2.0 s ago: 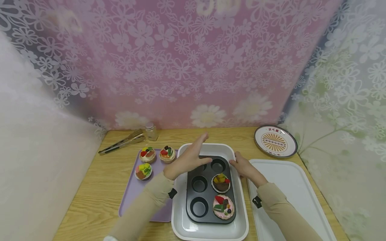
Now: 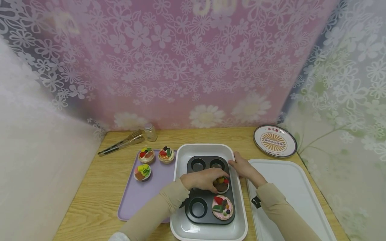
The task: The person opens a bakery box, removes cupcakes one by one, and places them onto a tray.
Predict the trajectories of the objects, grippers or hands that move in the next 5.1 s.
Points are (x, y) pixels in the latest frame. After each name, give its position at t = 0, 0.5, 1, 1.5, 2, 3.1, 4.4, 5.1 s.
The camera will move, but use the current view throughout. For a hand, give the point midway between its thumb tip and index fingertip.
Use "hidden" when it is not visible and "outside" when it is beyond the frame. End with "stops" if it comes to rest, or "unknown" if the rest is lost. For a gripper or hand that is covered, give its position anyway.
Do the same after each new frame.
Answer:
chocolate cupcake with fruit topping: (221, 184) (221, 184) (221, 184) (222, 180) (217, 167) (187, 159) (164, 169) (165, 171)
left hand: (228, 184) (227, 186) (227, 185) (228, 181) (223, 169) (195, 158) (172, 168) (173, 170)

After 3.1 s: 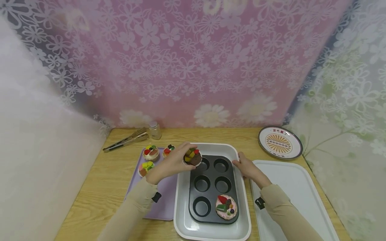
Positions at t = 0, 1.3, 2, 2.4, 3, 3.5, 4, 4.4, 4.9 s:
chocolate cupcake with fruit topping: (192, 157) (169, 167) stops
left hand: (200, 157) (177, 166) (177, 168) (177, 168) (178, 166) (181, 138) (209, 138) (221, 148) (234, 166)

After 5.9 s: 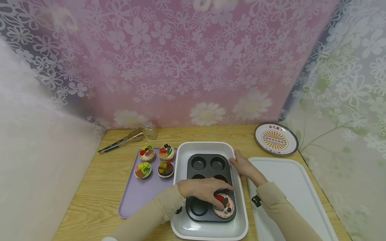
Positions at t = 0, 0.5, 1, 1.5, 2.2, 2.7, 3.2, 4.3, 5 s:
pink frosted cupcake with strawberry: (224, 206) (224, 206) (224, 206) (225, 206) (225, 204) (227, 196) (218, 183) (182, 168) (160, 178)
left hand: (233, 198) (230, 207) (228, 209) (229, 207) (230, 205) (232, 197) (225, 183) (190, 169) (169, 178)

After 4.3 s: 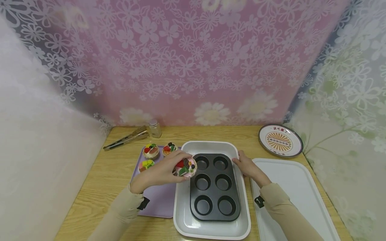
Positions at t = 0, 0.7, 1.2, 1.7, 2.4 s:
pink frosted cupcake with strawberry: (186, 167) (164, 176) (164, 186) (165, 189) (165, 189)
left hand: (194, 168) (173, 176) (172, 186) (173, 189) (172, 190)

